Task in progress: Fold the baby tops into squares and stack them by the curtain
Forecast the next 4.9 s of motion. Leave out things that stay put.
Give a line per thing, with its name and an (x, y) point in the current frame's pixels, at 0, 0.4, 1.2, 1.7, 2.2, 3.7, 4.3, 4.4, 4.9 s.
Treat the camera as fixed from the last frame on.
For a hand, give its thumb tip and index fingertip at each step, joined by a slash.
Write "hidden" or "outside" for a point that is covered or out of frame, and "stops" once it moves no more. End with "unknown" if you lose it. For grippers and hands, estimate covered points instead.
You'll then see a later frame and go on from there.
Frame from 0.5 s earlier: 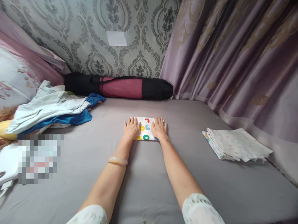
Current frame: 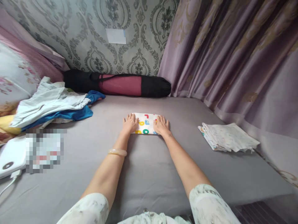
white baby top with colorful letters: (146, 124) (146, 124) (146, 123) (146, 124) (146, 123) (146, 124) (148, 105) (147, 111) (146, 118)
left hand: (137, 118)/(134, 115) (129, 117)/(130, 114) (125, 117)/(127, 114) (122, 116)/(125, 112) (127, 116)/(130, 111) (137, 114)/(138, 112) (135, 104)/(141, 101) (133, 111)/(141, 109) (130, 127)/(140, 124)
right hand: (155, 121)/(158, 116) (143, 121)/(146, 116) (135, 119)/(137, 114) (128, 120)/(130, 114) (136, 117)/(138, 112) (156, 119)/(154, 117) (163, 107)/(157, 106) (162, 113)/(155, 113) (162, 128)/(154, 127)

